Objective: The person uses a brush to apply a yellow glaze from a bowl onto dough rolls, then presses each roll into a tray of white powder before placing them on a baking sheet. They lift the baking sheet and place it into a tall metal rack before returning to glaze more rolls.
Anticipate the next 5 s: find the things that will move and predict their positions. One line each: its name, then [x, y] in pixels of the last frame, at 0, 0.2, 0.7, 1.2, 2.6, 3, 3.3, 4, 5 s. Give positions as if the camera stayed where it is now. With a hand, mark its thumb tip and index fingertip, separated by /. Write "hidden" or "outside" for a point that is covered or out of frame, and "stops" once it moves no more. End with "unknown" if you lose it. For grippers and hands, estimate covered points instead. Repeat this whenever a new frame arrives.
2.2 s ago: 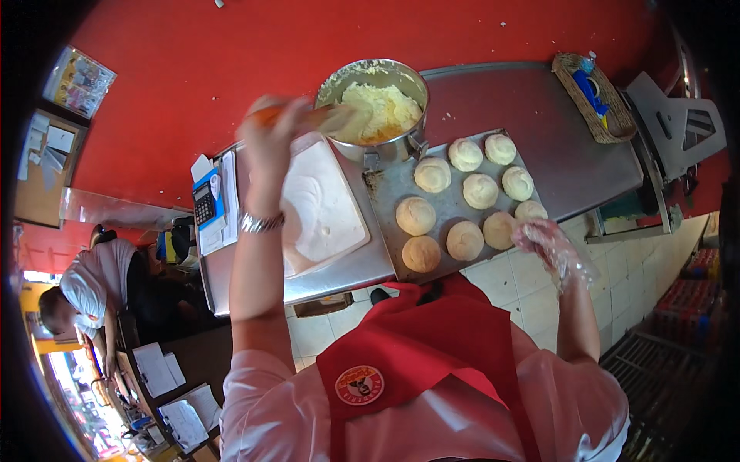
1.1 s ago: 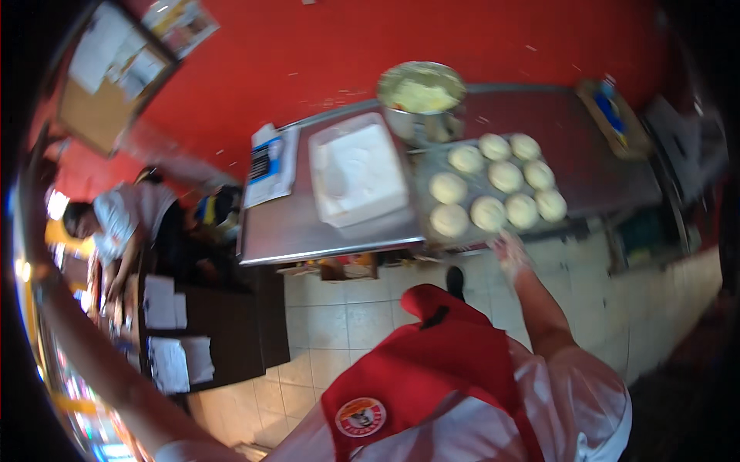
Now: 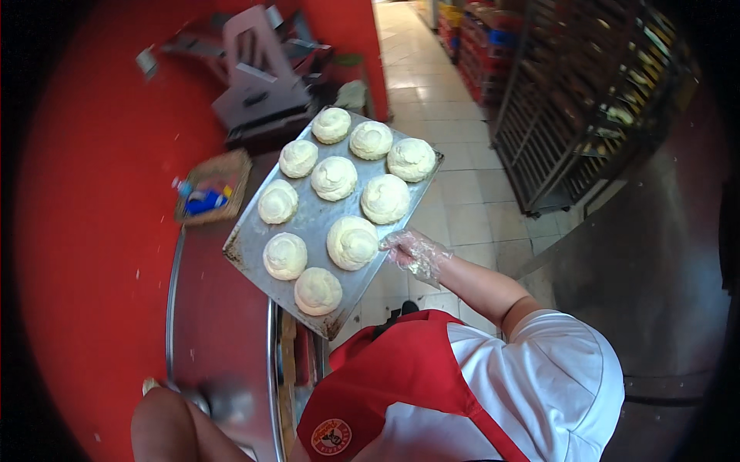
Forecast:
baking sheet of white coated rolls: [333, 215] [328, 227] [310, 245] [293, 228] [319, 238] [332, 148] [347, 95] [385, 40] [365, 19]
metal-framed clear rack door: hidden hidden hidden hidden hidden [471, 95] [471, 95] [471, 95] [416, 46]
left hand: outside/[138, 450] [161, 440]/[121, 418] [124, 392]/[102, 376] [124, 354]/[116, 347] [250, 249]/[258, 236] [292, 157]/[299, 149] [309, 97]/[316, 92] [339, 38]/[346, 36] [333, 13]/[340, 10]
right hand: [375, 256]/[378, 258] [373, 268]/[370, 259] [361, 283]/[362, 267] [345, 279]/[348, 271] [374, 246]/[372, 228] [379, 138]/[374, 137] [382, 73]/[376, 72] [470, 18]/[476, 20] [371, 20]/[382, 23]

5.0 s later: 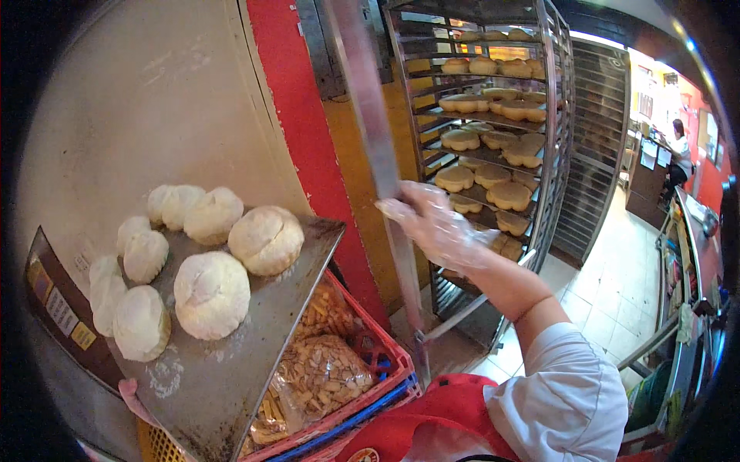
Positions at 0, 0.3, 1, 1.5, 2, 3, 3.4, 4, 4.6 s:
baking sheet of white coated rolls: [208, 306] [252, 256] [447, 21] [441, 24] [441, 26] [466, 38] stops
baking sheet of golden rolls: [491, 72] [491, 72] [491, 72] [491, 72] [491, 72] [485, 68] [493, 73] [495, 75] [441, 91]
metal-framed clear rack door: [462, 191] [580, 210] [611, 222] [619, 227] [621, 231] [625, 227] [622, 224] [607, 222] [572, 246]
left hand: [129, 360]/[130, 339] [147, 284]/[156, 261] [334, 27]/[363, 10] [384, 19]/[401, 8] [405, 11]/[417, 4] [475, 68]/[476, 74] [472, 71]/[475, 74] [479, 69]/[486, 75] [408, 91]/[412, 81]
right hand: [391, 205]/[398, 198] [586, 294]/[564, 271] [582, 316]/[595, 302] [577, 313]/[590, 303] [579, 309]/[589, 302] [578, 302]/[585, 305] [576, 308]/[585, 302] [573, 308]/[582, 309] [568, 317]/[580, 308]

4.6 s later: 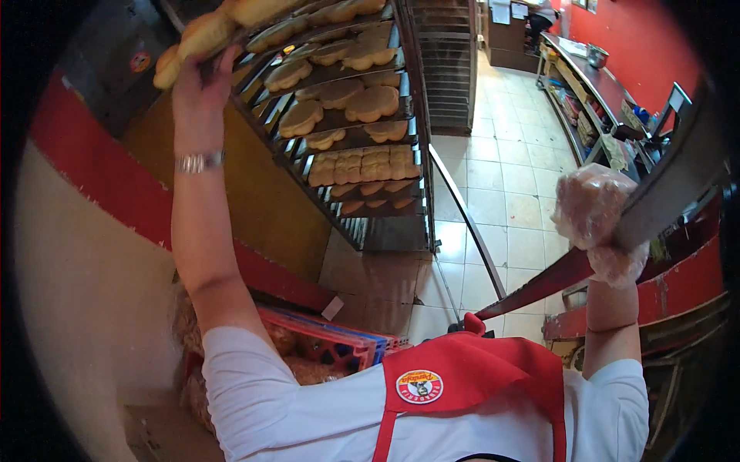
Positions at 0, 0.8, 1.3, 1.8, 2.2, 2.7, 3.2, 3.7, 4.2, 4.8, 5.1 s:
baking sheet of golden rolls: [237, 29] outside outside [615, 280] [606, 112] [579, 58] [593, 61] [609, 77] stops
metal-framed clear rack door: [538, 150] [356, 197] [287, 153] [287, 153] hidden hidden hidden hidden hidden hidden hidden
golden swirl roll: hidden hidden hidden [632, 197] [576, 50] [564, 30] [589, 43] [605, 63] [615, 57] stops
right hand: [597, 266]/[596, 239] [406, 335]/[415, 313] [500, 444]/[458, 435] [633, 268]/[619, 258] [638, 164]/[631, 152] [604, 94]/[598, 89] [606, 83]/[605, 83] [604, 91]/[605, 92] [593, 82]/[592, 83] [580, 46]/[577, 45] [571, 51]/[566, 51]

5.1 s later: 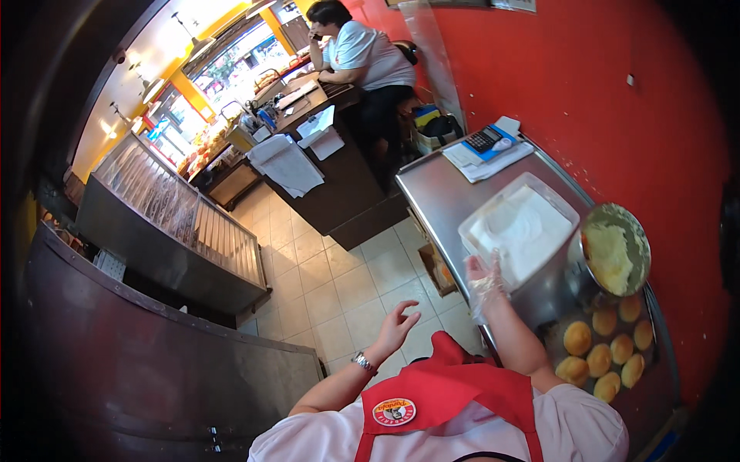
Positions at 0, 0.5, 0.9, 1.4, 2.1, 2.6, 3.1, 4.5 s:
wooden spatula with orange handle: [585, 245] [585, 245] [585, 245] [585, 245] [646, 256] [649, 269] [686, 232] [564, 151]
plastic tub of white powder: [519, 231] [531, 246] [527, 244] [531, 238] stops
golden swirl roll: [644, 335] [644, 335] [644, 335] [644, 335] [646, 335] [666, 395] [683, 347] [600, 218]
left hand: [421, 315]/[420, 306] [349, 268]/[356, 263] [376, 246]/[385, 239] [535, 257]/[558, 242] [628, 269]/[637, 262] [635, 295]/[633, 272] [690, 226]/[676, 226] [565, 154]/[553, 157]
right hand: [491, 256]/[477, 258] [504, 274]/[498, 272] [493, 270]/[486, 268] [605, 377]/[590, 366] [641, 331]/[646, 335] [665, 426]/[668, 400] [689, 382]/[690, 344] [624, 215]/[600, 190]

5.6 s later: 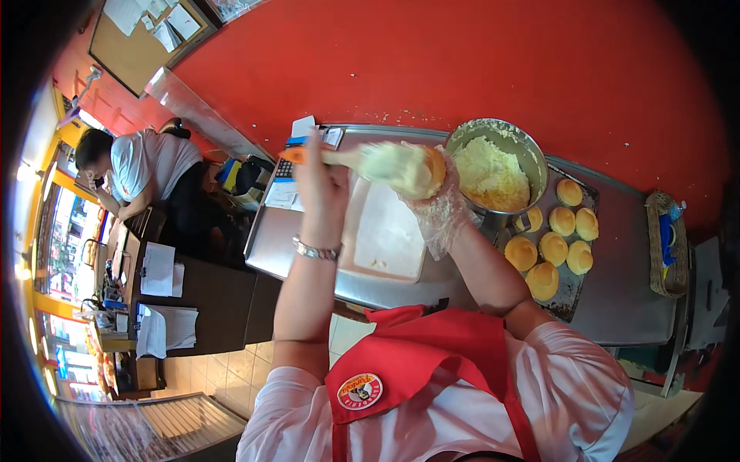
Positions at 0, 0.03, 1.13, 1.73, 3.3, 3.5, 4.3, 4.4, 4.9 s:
wooden spatula with orange handle: [353, 159] [371, 165] [385, 165] [346, 140] [535, 242] [496, 104] [606, 216] [591, 160] [621, 175]
golden swirl roll: [421, 172] [426, 173] [427, 177] [430, 169] [538, 184] [531, 191] [619, 240] [614, 235] [632, 248]
left hand: [310, 132]/[321, 150] [331, 136]/[342, 156] [375, 146]/[373, 153] [336, 117]/[337, 131] [543, 239]/[535, 238] [506, 87]/[499, 103] [611, 189]/[596, 200] [604, 133]/[595, 154] [633, 151]/[621, 168]
right hand: [443, 148]/[408, 147] [443, 148]/[409, 146] [445, 152]/[413, 154] [461, 150]/[429, 141] [562, 179]/[543, 163] [552, 178]/[536, 167] [639, 239]/[624, 215] [640, 246]/[631, 221] [652, 267]/[650, 240]

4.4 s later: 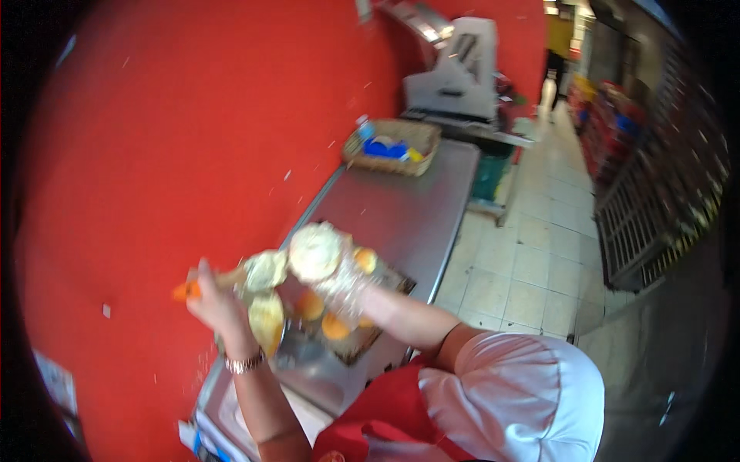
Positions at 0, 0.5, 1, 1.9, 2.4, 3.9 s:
wooden spatula with orange handle: [229, 280] [243, 258] [218, 287] [179, 301] [170, 398] [201, 456]
golden swirl roll: [316, 252] [328, 237] [304, 250] [258, 309] [226, 363] [220, 426]
left hand: [213, 259]/[226, 274] [227, 239]/[238, 256] [206, 276]/[215, 289] [189, 287]/[194, 301] [158, 386]/[170, 397] [187, 449]/[193, 456]
right hand: [334, 223]/[310, 229] [352, 214]/[328, 213] [314, 228]/[288, 230] [249, 279]/[233, 291] [214, 338]/[206, 354] [206, 412]/[202, 427]

